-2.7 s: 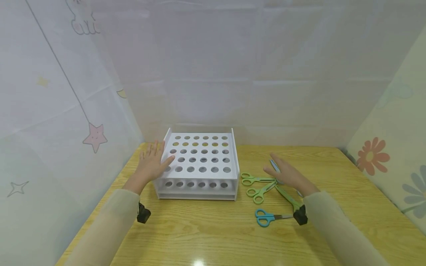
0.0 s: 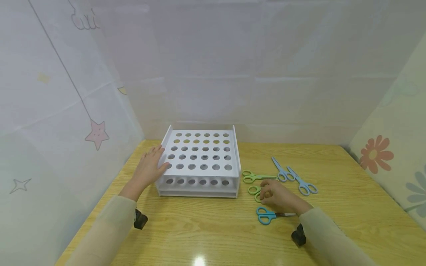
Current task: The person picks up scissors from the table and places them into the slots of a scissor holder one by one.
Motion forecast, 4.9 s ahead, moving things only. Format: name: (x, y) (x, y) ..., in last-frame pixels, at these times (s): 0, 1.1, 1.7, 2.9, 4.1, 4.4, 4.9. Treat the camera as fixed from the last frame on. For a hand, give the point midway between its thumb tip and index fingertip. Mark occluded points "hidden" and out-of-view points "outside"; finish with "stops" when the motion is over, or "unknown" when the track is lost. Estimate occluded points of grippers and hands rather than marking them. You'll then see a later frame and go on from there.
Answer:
light green scissors: (257, 192) (263, 180) (273, 155) (256, 132) (239, 139) (237, 142) (234, 147)
left hand: (170, 156) (163, 158) stops
right hand: (266, 203) (269, 185) (279, 151) (271, 126) (255, 134) (253, 136) (250, 142)

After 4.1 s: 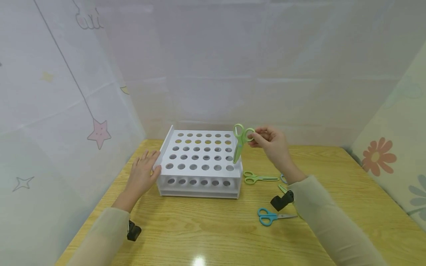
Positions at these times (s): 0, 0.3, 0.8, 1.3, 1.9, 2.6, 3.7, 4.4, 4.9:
light green scissors: (241, 140) (239, 143) (236, 147) (234, 152) (232, 157) (229, 163) stops
right hand: (257, 134) (255, 137) (251, 142) (248, 147) (245, 154) (240, 160) (238, 162) (249, 153) (255, 152)

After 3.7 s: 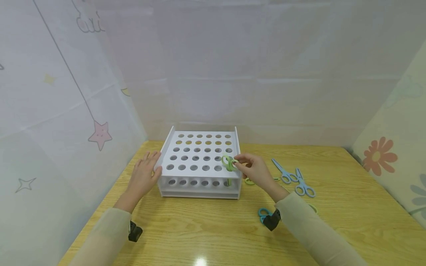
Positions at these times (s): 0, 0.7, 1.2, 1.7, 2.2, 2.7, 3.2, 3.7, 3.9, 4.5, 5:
light green scissors: (251, 181) (251, 181) (251, 181) (251, 181) (251, 181) (251, 181) (251, 181) (251, 178) (251, 178) (253, 176) (260, 163)
right hand: (239, 162) (250, 153) (255, 152) (259, 157) (259, 162) (256, 169) (254, 177) (253, 182) (254, 184) (257, 179) (264, 165)

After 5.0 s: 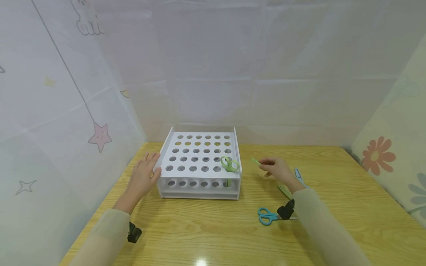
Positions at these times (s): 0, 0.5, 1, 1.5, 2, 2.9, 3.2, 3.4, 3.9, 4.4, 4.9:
light green scissors: (258, 163) (263, 155) (265, 148) (262, 139) (256, 134) (241, 129) (233, 131) (228, 134) (220, 147) (217, 157) (216, 163)
right hand: (263, 165) (269, 157) (270, 148) (268, 137) (264, 129) (254, 122) (247, 125) (242, 129) (234, 142) (229, 154) (227, 163)

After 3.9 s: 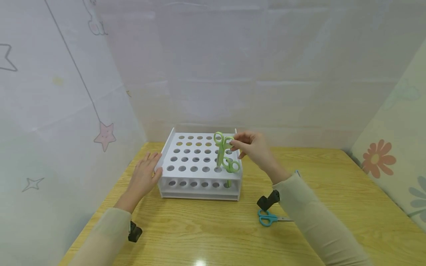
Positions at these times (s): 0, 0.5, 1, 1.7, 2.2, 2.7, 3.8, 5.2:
light green scissors: (222, 147) (218, 157) (217, 163) (217, 166) stops
right hand: (235, 142) (230, 155) (228, 163) (227, 168) (232, 164) (248, 151) (280, 147) (295, 172)

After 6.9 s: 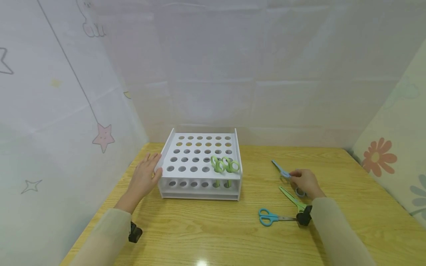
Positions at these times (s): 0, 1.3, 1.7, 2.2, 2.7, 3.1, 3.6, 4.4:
light blue scissors: (283, 171) (278, 150) (272, 142) (260, 131) (250, 129) (242, 129) (231, 132) (216, 146)
right hand: (295, 178) (290, 151) (284, 144) (276, 132) (267, 127) (260, 125) (248, 126) (231, 137)

